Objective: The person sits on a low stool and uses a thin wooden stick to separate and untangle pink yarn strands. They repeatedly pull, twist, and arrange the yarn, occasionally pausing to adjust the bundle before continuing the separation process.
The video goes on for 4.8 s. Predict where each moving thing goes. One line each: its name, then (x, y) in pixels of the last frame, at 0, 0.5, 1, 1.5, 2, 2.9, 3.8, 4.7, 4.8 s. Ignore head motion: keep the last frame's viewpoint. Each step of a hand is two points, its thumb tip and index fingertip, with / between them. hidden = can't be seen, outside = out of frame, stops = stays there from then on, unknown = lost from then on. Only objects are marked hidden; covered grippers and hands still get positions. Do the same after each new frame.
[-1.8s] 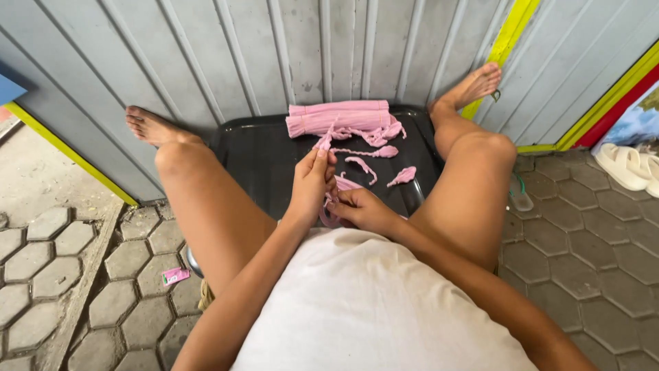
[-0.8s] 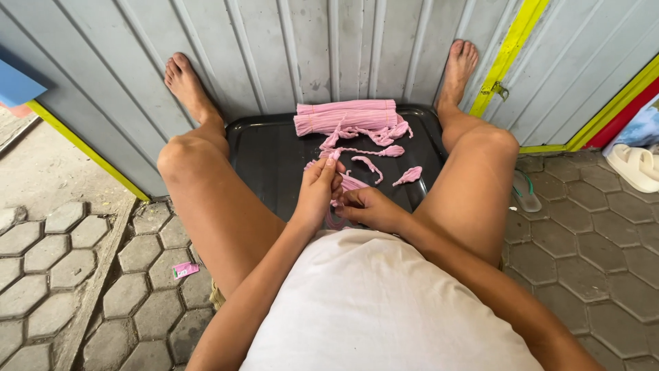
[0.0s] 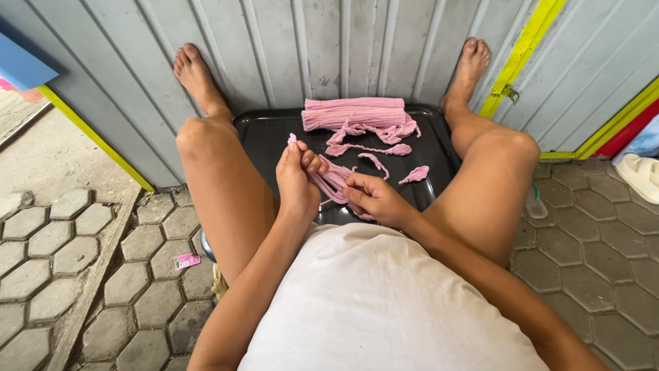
thin wooden stick: hidden hidden hidden hidden (356, 159) (345, 130) (358, 146) (391, 152) (389, 154)
pink fuzzy strand: (301, 153) (311, 118) (335, 134) (109, 223) (135, 169) (380, 143) (307, 146) (371, 157) (370, 157)
left hand: (292, 143)/(305, 148) (309, 121)/(325, 127) (329, 137)/(344, 147) (2, 198)/(30, 202) (86, 149)/(110, 149) (384, 145)/(395, 152) (283, 127)/(293, 134) (368, 159)/(371, 174) (368, 159)/(369, 178)
right hand: (345, 190)/(344, 199) (360, 179)/(349, 193) (355, 193)/(339, 193) (345, 242)/(338, 239) (366, 185)/(352, 183) (372, 158)/(366, 162) (363, 163)/(356, 165) (374, 160)/(374, 161) (372, 163)/(374, 163)

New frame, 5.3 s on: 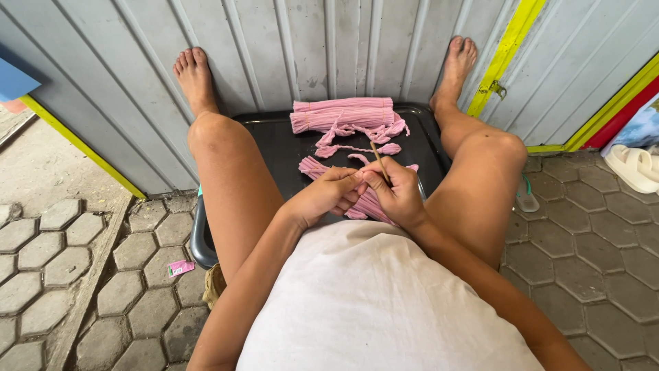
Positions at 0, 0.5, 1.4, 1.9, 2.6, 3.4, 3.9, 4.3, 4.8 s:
thin wooden stick: (379, 162) (380, 155) (355, 161) (343, 164) (362, 155) (374, 159) (377, 178) (367, 175) (372, 160)
pink fuzzy strand: (361, 176) (360, 174) (352, 158) (303, 137) (337, 154) (360, 174) (357, 189) (359, 191) hidden
left hand: (363, 172)/(359, 191) (361, 173)/(360, 188) (348, 158)/(350, 162) (308, 142)/(313, 147) (334, 146)/(345, 143) (359, 187)/(365, 171) (355, 184)/(352, 202) (358, 181)/(353, 206) (349, 191)/(347, 196)
right hand: (362, 171)/(358, 172) (367, 164)/(363, 169) (352, 172)/(347, 174) (354, 168)/(350, 171) (363, 168)/(354, 175) (367, 176)/(366, 187) (358, 178)/(372, 202) (361, 175)/(368, 201) (361, 171)/(370, 195)

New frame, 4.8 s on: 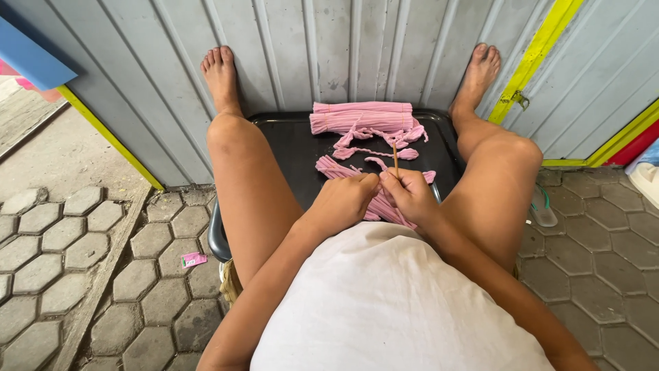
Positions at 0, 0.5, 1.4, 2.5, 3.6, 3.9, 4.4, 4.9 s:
thin wooden stick: (395, 162) (383, 173) (400, 169) (383, 160) (377, 160) (383, 153) (386, 152) (390, 151)
pink fuzzy strand: hidden hidden hidden (360, 166) (361, 165) (352, 161) (350, 181) (375, 178)
loose bundle of pink strands: (375, 200) (375, 200) (375, 200) (375, 200) (375, 200) (375, 200) (370, 197) (348, 197)
left hand: (371, 191)/(369, 197) (369, 199)/(370, 203) (380, 197)/(376, 201) (354, 157)/(364, 146) (348, 161)/(357, 151) (345, 159)/(353, 149) (346, 177)/(358, 172) (367, 188)/(376, 176)
right hand: (384, 172)/(392, 197) (382, 182)/(389, 199) (386, 184)/(398, 200) (377, 178)/(374, 186) (381, 175)/(375, 172) (382, 176)/(375, 175) (366, 183)/(369, 185) (388, 157)/(383, 160)

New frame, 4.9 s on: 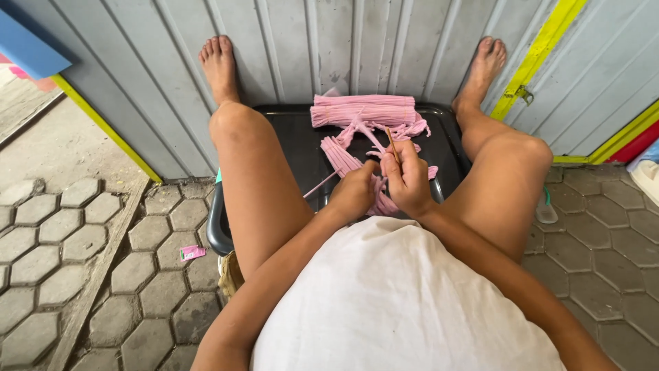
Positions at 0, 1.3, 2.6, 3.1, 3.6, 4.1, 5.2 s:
thin wooden stick: (393, 147) (384, 169) hidden (365, 161) (447, 122) (457, 127) (455, 132)
pink fuzzy strand: (378, 175) (366, 164) (284, 134) (297, 137) (349, 160) (398, 165) (395, 159)
left hand: (370, 185)/(379, 173) (370, 171)/(373, 163) (288, 139)/(297, 130) (298, 139)/(306, 131) (341, 156)/(348, 161) (370, 186)/(365, 193) (372, 175)/(371, 176)
right hand: (391, 154)/(387, 157) (375, 165)/(373, 162) (372, 202)/(372, 197) (366, 194)/(356, 169) (417, 140)/(416, 134) (425, 135)/(424, 132) (420, 141)/(421, 138)

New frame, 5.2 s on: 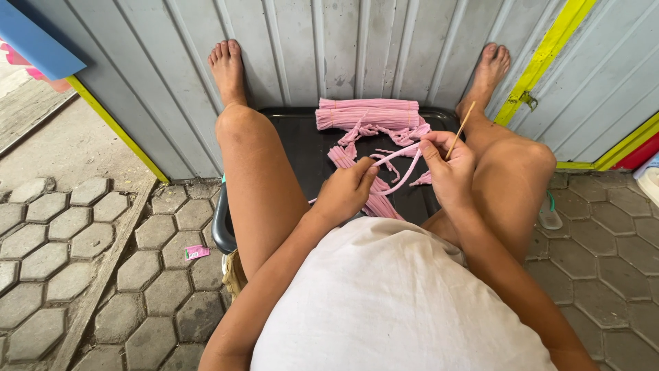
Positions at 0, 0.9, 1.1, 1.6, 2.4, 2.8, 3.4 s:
thin wooden stick: (459, 131) (480, 129) (461, 139) (445, 143) (415, 151) (410, 155) (403, 162)
pink fuzzy strand: (399, 157) (403, 154) (411, 150) (426, 156) (381, 185) (381, 177) (375, 178)
left hand: (377, 172)/(376, 173) (385, 176)/(375, 164) (384, 170)/(379, 170) (370, 169)/(369, 178) (371, 184)/(376, 187) (368, 173)/(373, 182) (364, 175)/(367, 179)
right hand: (425, 140)/(426, 136) (451, 131)/(449, 134) (450, 128)/(448, 131) (384, 167)/(379, 159) (386, 179)/(387, 192) (381, 177)/(378, 173) (378, 178)/(378, 177)

